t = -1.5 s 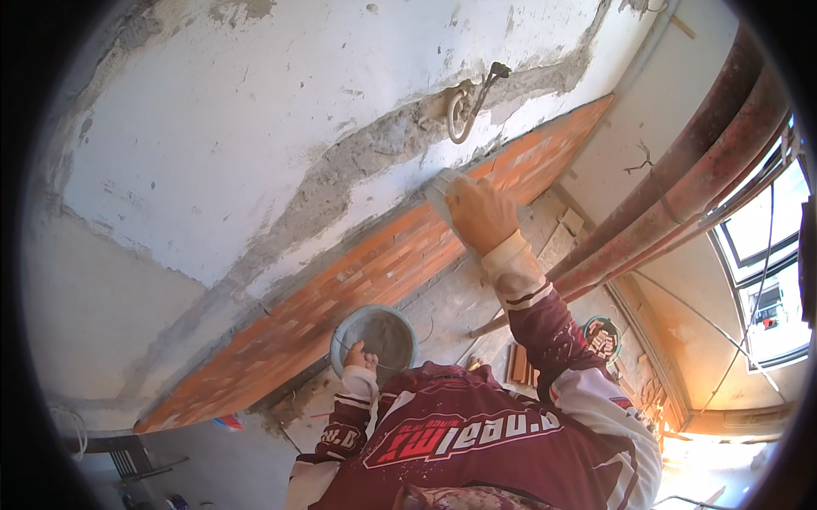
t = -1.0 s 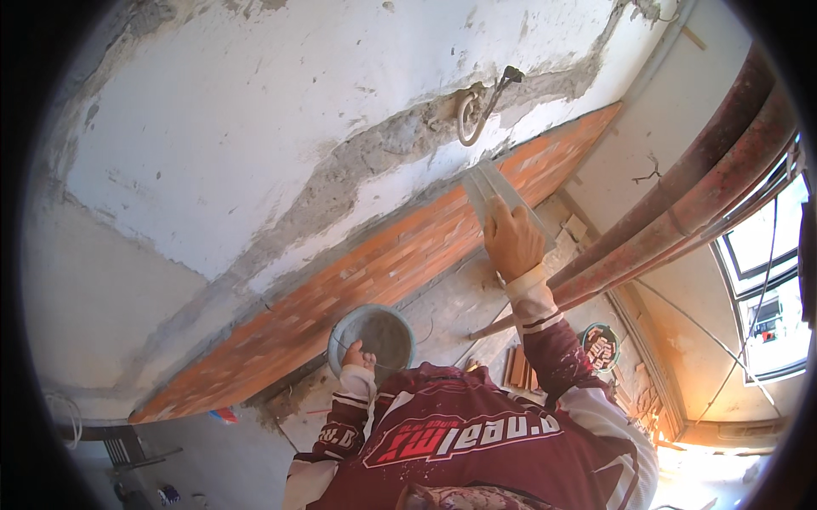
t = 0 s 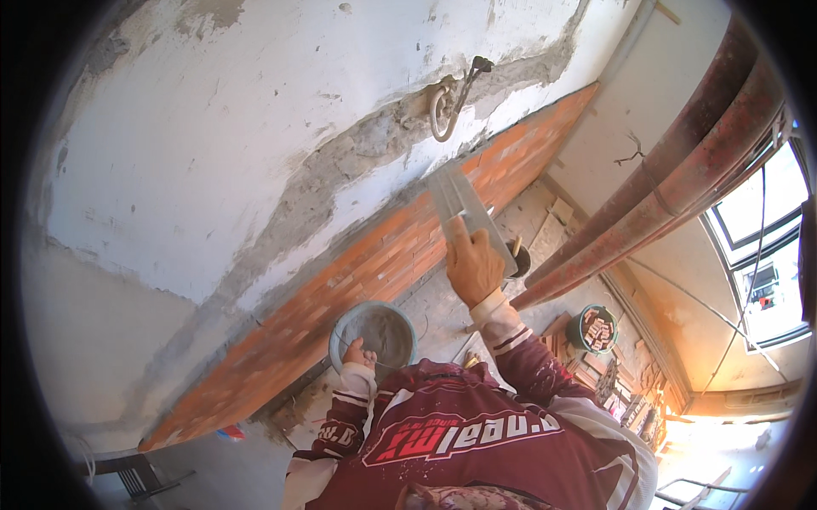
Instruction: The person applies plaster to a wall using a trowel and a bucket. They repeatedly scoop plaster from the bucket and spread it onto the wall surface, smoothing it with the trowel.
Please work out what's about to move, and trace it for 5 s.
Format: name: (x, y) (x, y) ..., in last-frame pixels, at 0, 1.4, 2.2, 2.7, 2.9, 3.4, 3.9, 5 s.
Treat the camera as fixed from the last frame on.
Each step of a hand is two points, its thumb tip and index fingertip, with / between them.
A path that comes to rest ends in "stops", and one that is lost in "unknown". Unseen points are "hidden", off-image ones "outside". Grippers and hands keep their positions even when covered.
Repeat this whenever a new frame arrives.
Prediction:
gray plastering trowel: (470, 221) (441, 254) (455, 226) (472, 210) (482, 203) (491, 197) (516, 190) (500, 187)
left hand: (358, 338)/(359, 340) (357, 340)/(358, 344) (352, 346)/(351, 352) (346, 350)/(346, 353) (346, 351)/(345, 355) (350, 347)/(349, 351) stops
right hand: (454, 246)/(458, 223) (475, 254)/(477, 238) (488, 215)/(487, 205) (505, 198)/(507, 191) (510, 195)/(512, 188) (516, 191)/(521, 184) (514, 200)/(523, 182) (495, 205)/(495, 186)

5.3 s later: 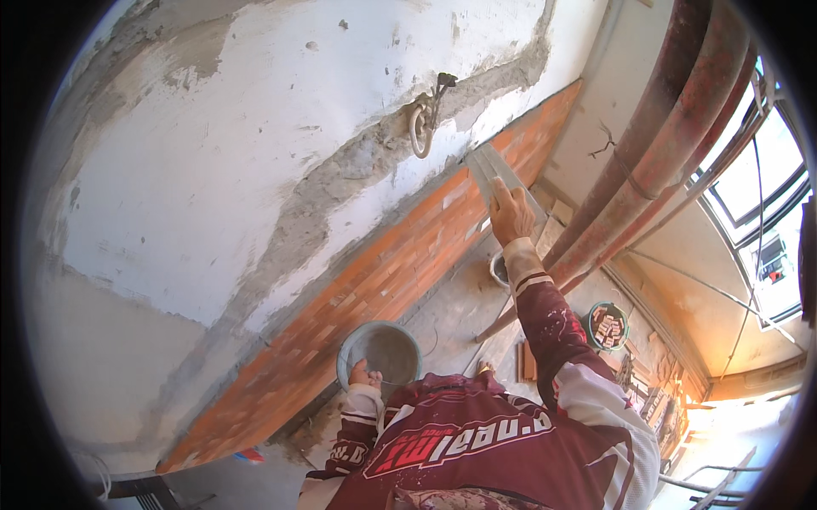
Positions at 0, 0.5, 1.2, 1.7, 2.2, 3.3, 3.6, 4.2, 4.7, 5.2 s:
gray plastering trowel: (502, 187) (466, 219) (429, 254) (415, 274) (408, 281) (328, 337) (364, 310) (408, 271) (439, 245) (452, 233)
right hand: (496, 201)/(498, 182) (452, 242)/(455, 218) (420, 293)/(418, 265) (424, 307)/(423, 281) (435, 301)/(435, 277) (351, 321)/(346, 305) (389, 291)/(385, 277) (440, 254)/(437, 240) (474, 236)/(473, 221) (484, 227)/(483, 214)

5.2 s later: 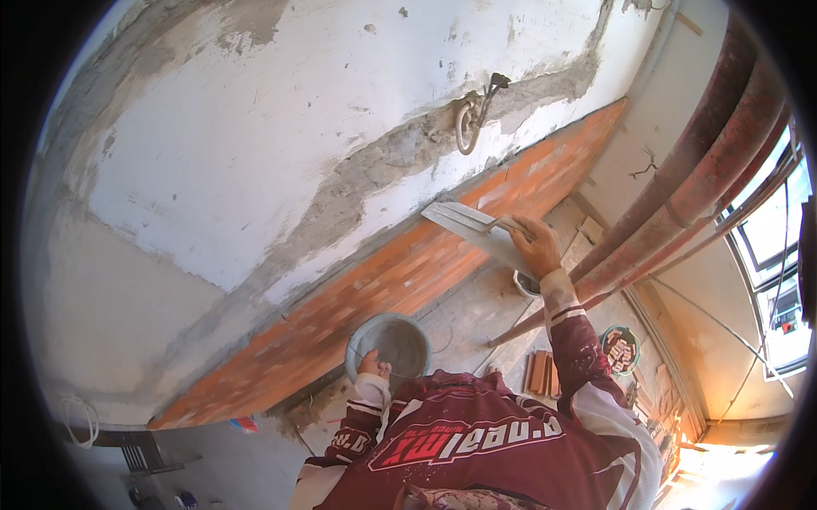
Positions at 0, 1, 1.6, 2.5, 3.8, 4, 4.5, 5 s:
gray plastering trowel: (484, 233) (527, 173) (512, 196) (524, 256) (512, 265) (489, 330) (531, 404) (574, 411)
blue-gray plaster bucket: (388, 354) (386, 352) (376, 353) (398, 353) (391, 363) (404, 362) (487, 377) (587, 397)
left hand: (372, 349)/(373, 353) (371, 348)/(370, 354) (363, 347)/(362, 356) (381, 346)/(380, 357) (370, 358)/(369, 363) (389, 356)/(387, 358) (483, 372)/(477, 374) (590, 392)/(581, 396)
right hand: (517, 232)/(517, 218) (537, 146)/(540, 141) (537, 181)/(540, 174) (518, 264)/(524, 253) (502, 277)/(505, 267) (496, 335)/(502, 323) (537, 408)/(542, 405) (581, 406)/(580, 410)

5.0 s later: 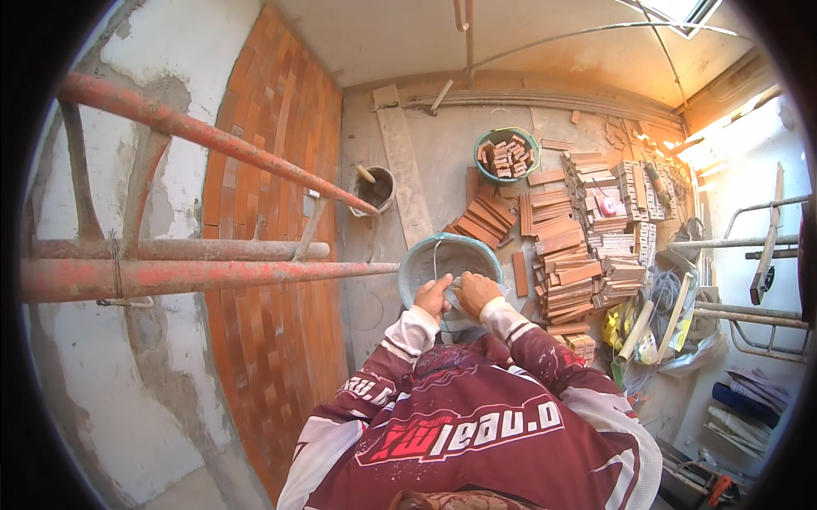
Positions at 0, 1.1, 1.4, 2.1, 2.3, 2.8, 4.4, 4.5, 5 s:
gray plastering trowel: (461, 297) (435, 151) (411, 120) (358, 85) (354, 105) (334, 105) (215, 144) (209, 155) (204, 185)
blue-gray plaster bucket: (451, 280) (396, 139) (373, 126) (332, 99) (328, 100) (310, 121) (305, 159) stops
left hand: (447, 274)/(445, 285) (396, 121)/(394, 132) (365, 116)/(366, 124) (317, 108)/(325, 112) (319, 106)/(325, 109) (296, 135)/(304, 137) (297, 177)/(302, 178) stops
right hand: (462, 288)/(470, 288) (432, 155)/(438, 147) (416, 125)/(414, 115) (368, 82)/(362, 83) (360, 106)/(356, 106) (345, 96)/(335, 97) (217, 129)/(212, 135) (208, 140)/(204, 147) (195, 171)/(200, 176)

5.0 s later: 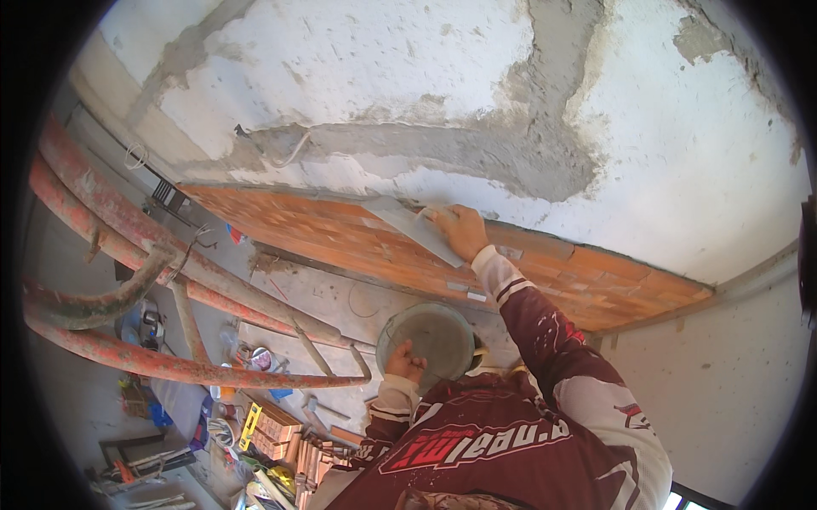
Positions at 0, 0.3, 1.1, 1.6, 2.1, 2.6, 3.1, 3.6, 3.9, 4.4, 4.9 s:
gray plastering trowel: (417, 228) (433, 222) (478, 225) (500, 232) (506, 235) (498, 249) (513, 254) (501, 251) (483, 243) (484, 247) (412, 245)
blue-gray plaster bucket: (425, 347) (428, 347) (437, 342) (442, 339) (445, 340) (442, 342) (440, 343) (438, 344) stops
left hand: (407, 341)/(408, 342) (410, 342)/(410, 343) (417, 337)/(417, 338) (422, 333)/(422, 334) (424, 333)/(422, 335) (421, 336)/(421, 335) (420, 339)/(420, 338) (418, 340)/(417, 339) (416, 341)/(414, 341) stops
right hand: (436, 217)/(445, 214) (458, 205)/(458, 211) (509, 207)/(504, 214) (533, 210)/(526, 219) (543, 216)/(534, 225) (535, 231)/(527, 241) (547, 242)/(545, 242) (534, 242)/(533, 237) (514, 225)/(510, 229) (517, 235)/(512, 241) (442, 237)/(441, 235)

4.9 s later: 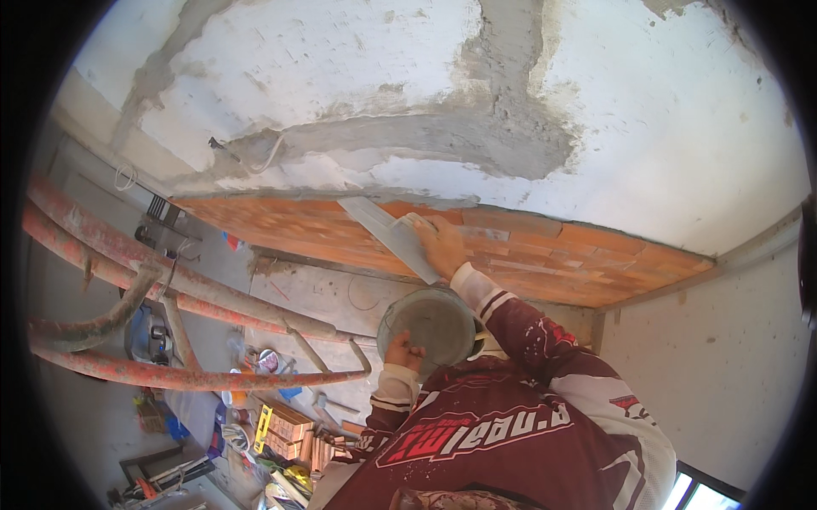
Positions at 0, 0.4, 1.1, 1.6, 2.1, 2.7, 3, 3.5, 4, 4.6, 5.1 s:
gray plastering trowel: (393, 236) (374, 235) (405, 228) (436, 232) (479, 236) (521, 241) (547, 245) (579, 241) (604, 248) (522, 311) (461, 328)
blue-gray plaster bucket: (426, 331) (422, 335) (420, 336) (428, 333) (434, 331) (436, 331) (439, 331) (446, 331) (446, 329) (444, 329) (440, 332)
left hand: (404, 333)/(405, 332) (401, 335)/(401, 334) (400, 337)/(401, 336) (406, 334)/(406, 333) (412, 330)/(411, 329) (415, 328)/(414, 327) (417, 328)/(416, 328) (423, 328)/(423, 327) (425, 325)/(423, 324) (428, 330)/(426, 329) (428, 332)/(427, 332)
right hand: (422, 225)/(423, 223) (399, 220)/(402, 223) (438, 217)/(431, 224) (477, 224)/(466, 229) (516, 225)/(506, 231) (564, 233)/(552, 238) (588, 233)/(576, 238) (620, 227)/(606, 233) (645, 234)/(632, 242) (555, 291)/(551, 285) (459, 321)/(467, 313)

